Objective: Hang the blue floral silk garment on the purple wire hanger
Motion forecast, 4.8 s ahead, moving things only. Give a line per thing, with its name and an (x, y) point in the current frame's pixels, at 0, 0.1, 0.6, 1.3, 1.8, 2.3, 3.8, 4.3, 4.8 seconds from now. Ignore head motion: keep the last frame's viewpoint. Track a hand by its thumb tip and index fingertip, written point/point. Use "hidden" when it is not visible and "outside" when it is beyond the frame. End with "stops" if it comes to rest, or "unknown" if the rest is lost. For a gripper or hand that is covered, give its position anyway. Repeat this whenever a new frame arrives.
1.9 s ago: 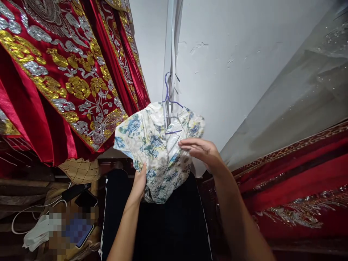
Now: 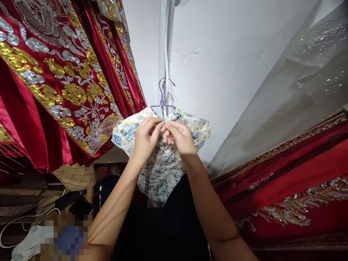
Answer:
blue floral silk garment: (162, 154) (161, 154) (160, 150) (168, 167) (153, 165) (156, 158) (161, 151) (165, 148) (165, 147)
left hand: (161, 125)/(163, 120) (162, 121)/(163, 121) (116, 144)/(121, 148) (168, 161)/(172, 161) (141, 164)/(134, 172) (131, 137)/(132, 137) (123, 133)/(119, 132) (123, 139)/(124, 138) (138, 146)/(138, 145)
right hand: (165, 122)/(162, 130) (164, 126)/(162, 132) (163, 166)/(161, 175) (165, 173)/(158, 167) (172, 135)/(168, 132) (188, 135)/(191, 138) unknown

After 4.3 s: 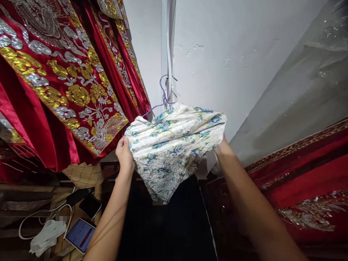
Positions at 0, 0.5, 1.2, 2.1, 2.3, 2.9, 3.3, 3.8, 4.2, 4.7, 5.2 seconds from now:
blue floral silk garment: (169, 148) (169, 147) (165, 157) (155, 140) (159, 143) (163, 148) (162, 149) (162, 148) (163, 150) (166, 157) (162, 149)
purple wire hanger: (164, 107) (164, 107) (130, 111) (186, 105) (172, 99) (171, 112) stops
left hand: (126, 139)/(127, 138) (142, 146)/(141, 145) (141, 121)/(133, 105) (136, 142)/(145, 139) (137, 154)/(146, 149) (169, 180)/(165, 169) (168, 188)/(166, 176) (167, 178)/(168, 176) (166, 177)/(167, 181) (173, 123)/(175, 122) (111, 141)/(118, 141)
right hand: (220, 120)/(197, 120) (219, 118)/(212, 121) (182, 176)/(170, 165) (201, 129)/(209, 105) (195, 125)/(199, 100) (172, 174)/(175, 181) (171, 174)/(176, 183) (167, 178)/(167, 188) (179, 121)/(177, 127) (176, 125)/(171, 132) (172, 170)/(170, 179)

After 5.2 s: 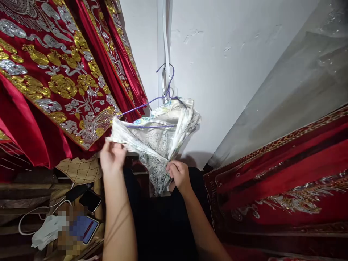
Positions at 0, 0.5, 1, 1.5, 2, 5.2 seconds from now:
blue floral silk garment: (160, 144) (170, 181) (172, 164) (158, 160) (163, 156) (185, 150)
purple wire hanger: (163, 109) (163, 109) (163, 109) (163, 109) (163, 109) (172, 99)
left hand: (108, 137)/(115, 136) (165, 159)/(167, 161) (162, 169)/(158, 173) (124, 145)/(125, 149) (130, 124)/(135, 127) (156, 107)/(157, 94)
right hand: (170, 164)/(169, 173) (178, 162)/(169, 160) (180, 136)/(175, 126) (188, 139)/(185, 137) (197, 141)/(197, 139) (250, 134)/(233, 136)

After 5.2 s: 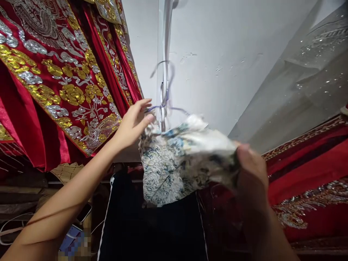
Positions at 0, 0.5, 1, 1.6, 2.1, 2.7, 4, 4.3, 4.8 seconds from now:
blue floral silk garment: (177, 158) (112, 201) (154, 152) (150, 150) (147, 152) (156, 149) (162, 147) (162, 162) (163, 183)
purple wire hanger: (165, 112) (128, 153) (158, 101) (158, 115) stops
left hand: (152, 117)/(154, 105) (126, 110)/(142, 131) (115, 144)/(135, 140) (153, 176)/(149, 167) (146, 176)/(130, 167) (161, 181)/(162, 182) (118, 147)/(117, 150) (134, 158)/(136, 158) (160, 163)/(166, 154)
right hand: (234, 146)/(222, 147) (160, 163)/(161, 135) (181, 116)/(184, 98) (166, 167)/(166, 171) (160, 171)/(162, 180) (165, 141)/(163, 149) (164, 163)/(162, 173) (167, 168)/(168, 179) (159, 168)/(153, 168)

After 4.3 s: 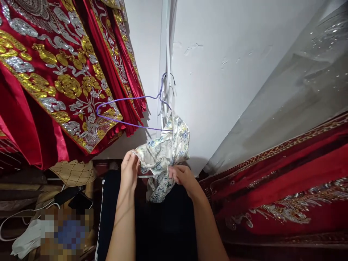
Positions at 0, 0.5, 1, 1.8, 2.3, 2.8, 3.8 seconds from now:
blue floral silk garment: (164, 158) (167, 180) (158, 164) (164, 152) (171, 148) (163, 147) (156, 151)
purple wire hanger: (151, 111) (151, 111) (151, 111) (151, 111) (151, 111) (151, 111) (181, 109)
left hand: (136, 154)/(137, 155) (164, 160)/(169, 151) (134, 165)/(125, 171) (132, 122)/(137, 118) (130, 111)/(131, 109) (131, 114)/(132, 111) (124, 125)/(143, 125)
right hand: (170, 165)/(170, 175) (162, 165)/(156, 165) (178, 132)/(171, 122) (199, 125)/(205, 108) unknown

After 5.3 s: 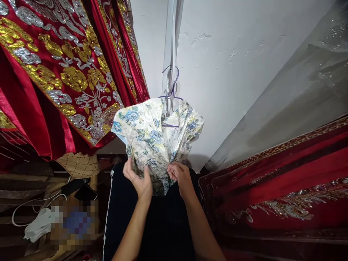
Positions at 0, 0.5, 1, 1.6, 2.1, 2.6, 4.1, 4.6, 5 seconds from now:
blue floral silk garment: (158, 141) (165, 140) (166, 149) (165, 141) (168, 147) (177, 160) (174, 147) (181, 145) (181, 170)
purple wire hanger: (171, 105) (171, 105) (171, 105) (171, 105) (171, 105) (171, 105) (171, 105) (171, 105) (165, 119)
left hand: (148, 166)/(135, 157) (168, 170)/(171, 172) (171, 117)/(174, 113) (147, 94)/(149, 97) (128, 148)/(130, 148) (177, 154)/(181, 154) (139, 114)/(148, 112) (138, 105)/(138, 108) (163, 114)/(168, 111)
right hand: (169, 165)/(168, 173) (173, 120)/(170, 125) (178, 111)/(174, 117) (171, 131)/(171, 137) (188, 158)/(188, 167) unknown

